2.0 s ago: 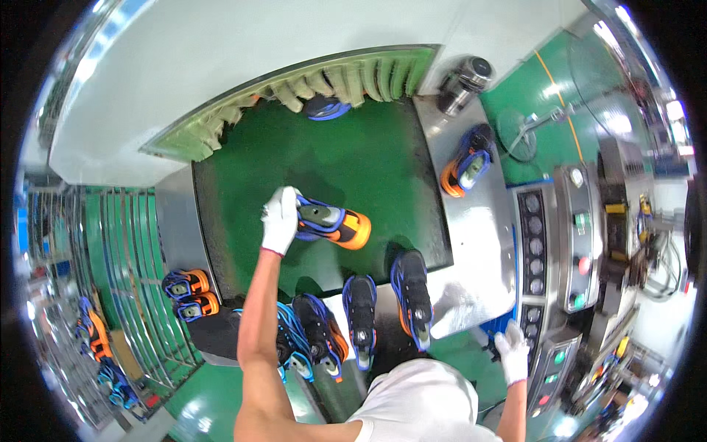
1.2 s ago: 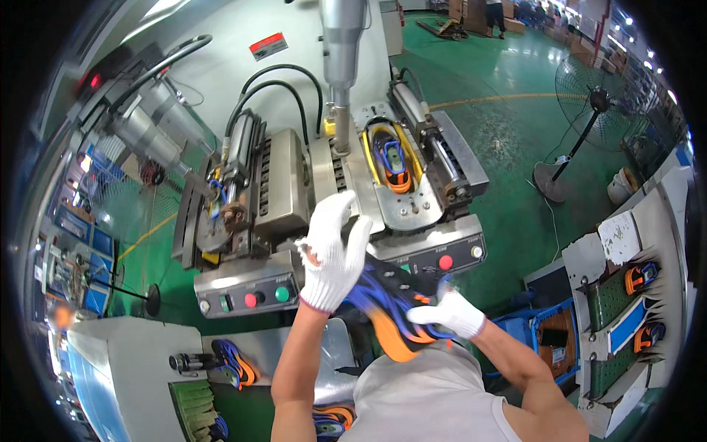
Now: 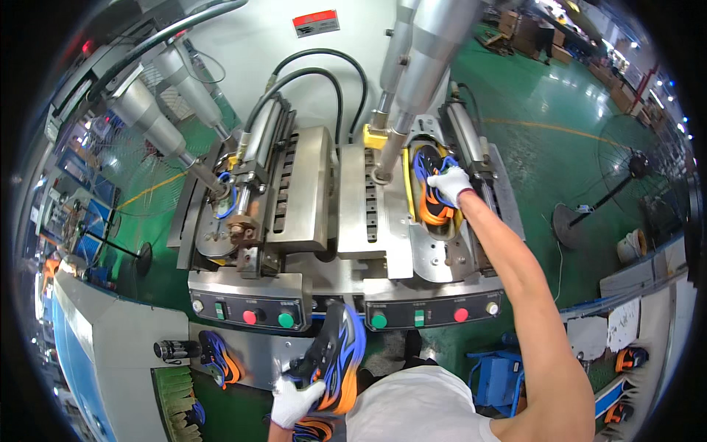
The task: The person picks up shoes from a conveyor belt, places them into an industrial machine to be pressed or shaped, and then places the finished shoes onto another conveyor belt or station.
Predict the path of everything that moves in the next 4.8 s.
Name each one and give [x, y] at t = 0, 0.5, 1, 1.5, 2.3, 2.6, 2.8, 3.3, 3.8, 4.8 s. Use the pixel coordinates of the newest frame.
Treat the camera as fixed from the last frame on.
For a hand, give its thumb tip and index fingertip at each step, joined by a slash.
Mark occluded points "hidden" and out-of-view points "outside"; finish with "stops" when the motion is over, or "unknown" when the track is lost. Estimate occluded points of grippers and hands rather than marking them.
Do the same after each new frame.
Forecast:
black, blue and orange sneaker: [334, 359] [294, 389] [293, 400] [294, 393] outside [586, 429] [583, 425] hidden hidden hidden
black, blue and orange sneaker: [313, 429] [313, 429] [313, 429] [281, 406] [577, 420] [619, 388] [619, 379] hidden hidden outside
black, blue and orange sneaker: [197, 413] [197, 413] [197, 413] [197, 413] [197, 413] [197, 413] [197, 413] [197, 413] [201, 399] [264, 400]
left hand: [324, 385]/[315, 367] [311, 392]/[294, 402] [313, 436]/outside [297, 418]/[283, 414] [537, 410]/[553, 384] [596, 379]/[608, 353] [592, 386]/[599, 368] [242, 405]/[237, 403] [199, 397]/[189, 398] [268, 403]/[246, 379]
right hand: [430, 178]/[434, 179] [424, 183]/[431, 182] [359, 353]/[338, 321] [309, 399]/[315, 395] outside [588, 427]/[587, 435] [595, 417]/[597, 421] [444, 363]/[452, 345] [480, 382]/[492, 379] [286, 405]/[279, 386]

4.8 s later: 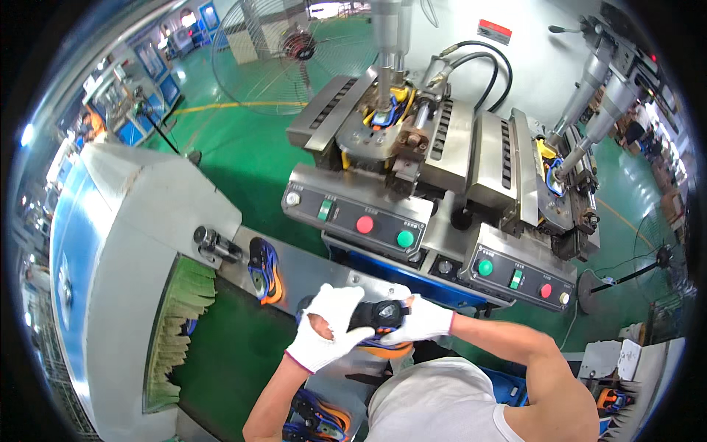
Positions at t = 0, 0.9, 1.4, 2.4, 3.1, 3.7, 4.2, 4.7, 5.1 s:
black, blue and orange sneaker: [370, 326] [490, 224] [486, 228] [386, 134] [397, 131] [389, 121] stops
black, blue and orange sneaker: [387, 113] [386, 131] [382, 132] [326, 348] [324, 339] [334, 345] stops
black, blue and orange sneaker: hidden hidden hidden hidden hidden [170, 362] [180, 363] [211, 379] [286, 363]
left hand: [368, 331]/[358, 295] [380, 143]/[372, 124] [387, 120]/[366, 106] [339, 359]/[313, 369] [342, 342]/[321, 357] [244, 359]/[235, 356] [178, 368]/[177, 370] [197, 377]/[200, 378] [249, 344]/[259, 346]
right hand: [385, 340]/[379, 317] [500, 280]/[489, 256] [502, 278]/[496, 256] [381, 134]/[388, 132] [384, 120]/[385, 127] [405, 256]/[399, 217] [518, 325]/[522, 316] [451, 346]/[458, 323] [320, 385]/[316, 341]

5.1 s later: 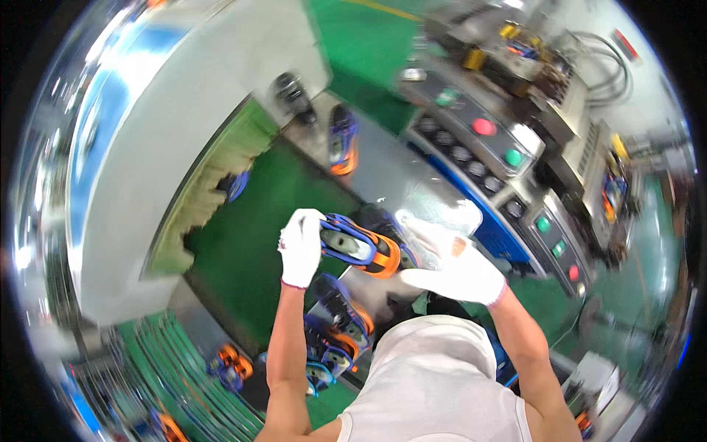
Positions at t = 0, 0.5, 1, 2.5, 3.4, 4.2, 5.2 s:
black, blue and orange sneaker: [611, 193] [611, 193] [591, 177] [398, 217] [398, 217] [398, 217] [396, 228]
black, blue and orange sneaker: [381, 227] [381, 227] [381, 227] [381, 227] [438, 203] [434, 214] [434, 214]
black, blue and orange sneaker: [358, 245] [599, 267] [592, 312] [618, 178] stops
black, blue and orange sneaker: [234, 185] [234, 185] [234, 185] [234, 185] [243, 186] [376, 241] [572, 212]
left hand: [312, 213]/[320, 220] [618, 215]/[630, 198] [596, 181]/[591, 170] [408, 263]/[381, 260] [244, 180]/[225, 179] [387, 258]/[384, 235] [404, 252]/[369, 241]
right hand: [405, 279]/[411, 223] [584, 277]/[580, 264] [570, 340]/[575, 332] [529, 237]/[542, 206] [456, 225]/[468, 201] [397, 268]/[390, 229] [582, 255]/[576, 249]

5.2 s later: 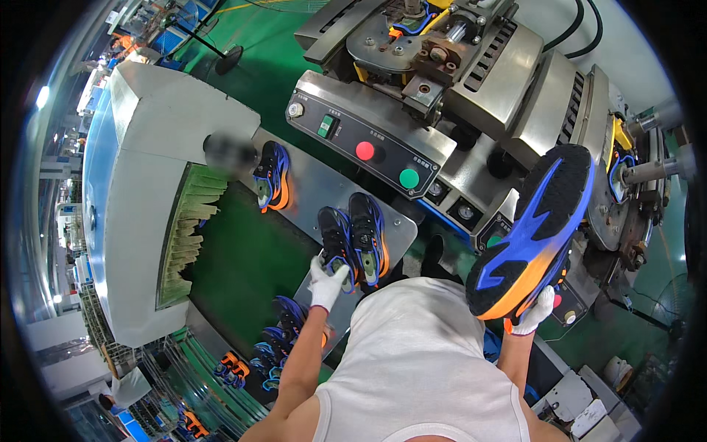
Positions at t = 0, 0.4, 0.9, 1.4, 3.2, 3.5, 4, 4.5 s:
black, blue and orange sneaker: [413, 20] [413, 20] [413, 20] [413, 20] [272, 220] [313, 281] [300, 278] [302, 278]
black, blue and orange sneaker: [530, 234] [498, 226] [502, 225] [511, 219] [407, 39] [419, 52] [353, 65] [353, 65]
left hand: [347, 268]/[317, 257] [364, 260]/[340, 261] [365, 258]/[341, 258] [317, 220]/[300, 199] [284, 239]/[262, 233] [331, 297]/[309, 304] [328, 285]/[311, 287] [323, 289]/[323, 291]
right hand: [541, 292]/[535, 281] [522, 283]/[511, 264] [506, 287]/[501, 252] [503, 282]/[502, 243] [420, 31]/[421, 31] [416, 45]/[423, 47] [373, 125]/[387, 81] [359, 264]/[371, 229]

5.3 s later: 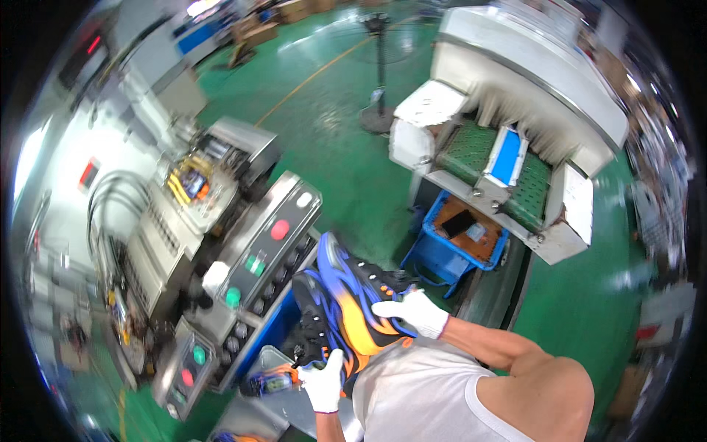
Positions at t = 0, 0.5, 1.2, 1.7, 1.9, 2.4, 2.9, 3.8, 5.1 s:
black, blue and orange sneaker: [359, 293] [548, 179] [542, 140] hidden hidden hidden hidden hidden hidden
black, blue and orange sneaker: [318, 326] [493, 121] [483, 88] [483, 88] [483, 88] [483, 88] [483, 88] [483, 88] hidden
black, blue and orange sneaker: [193, 183] [193, 183] [193, 183] [193, 183] [193, 183] [193, 183] [193, 183] [210, 167] [284, 414]
black, blue and orange sneaker: outside outside outside outside outside outside outside [304, 194] [213, 160]
left hand: [337, 352]/[324, 347] [481, 150]/[461, 125] [341, 283]/[333, 281] outside outside outside outside [218, 158]/[198, 177] [286, 412]/[287, 433]
right hand: [375, 311]/[391, 323] [538, 189]/[547, 205] [400, 222]/[394, 202] [348, 294]/[334, 279] [361, 269]/[357, 260] [324, 294]/[326, 278] [283, 441]/[264, 433] [345, 225]/[336, 206] [216, 164]/[221, 159]

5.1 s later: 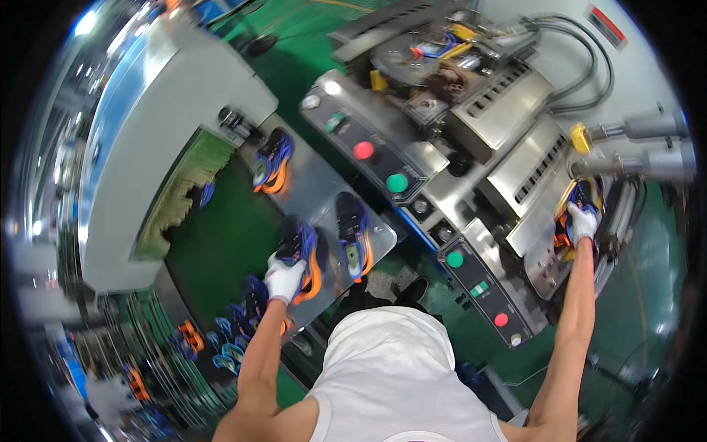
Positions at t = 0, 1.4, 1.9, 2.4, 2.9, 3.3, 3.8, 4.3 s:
black, blue and orange sneaker: [298, 257] [323, 237] stops
black, blue and orange sneaker: [439, 48] [439, 48] [439, 48] [439, 48] [439, 73] [413, 55] [266, 221] [285, 242]
black, blue and orange sneaker: [577, 215] hidden [601, 211] [601, 211] [601, 211] [601, 211] [601, 211] hidden
black, blue and orange sneaker: [204, 194] [222, 214] [261, 261] [448, 249] [488, 241] [475, 218] [449, 77] [459, 84]
left hand: [301, 263]/[276, 254] [228, 216]/[218, 213] [266, 282]/[272, 255] [365, 94]/[372, 72] [441, 81]/[425, 58] [404, 56]/[381, 33] [270, 245]/[250, 235] [305, 271]/[277, 265]
right hand: [569, 203]/[573, 208] [417, 323]/[443, 296] [272, 280]/[274, 249] [448, 299]/[451, 260] [473, 296]/[492, 255] [471, 260]/[478, 240] [446, 68]/[447, 70] [443, 67]/[445, 70]

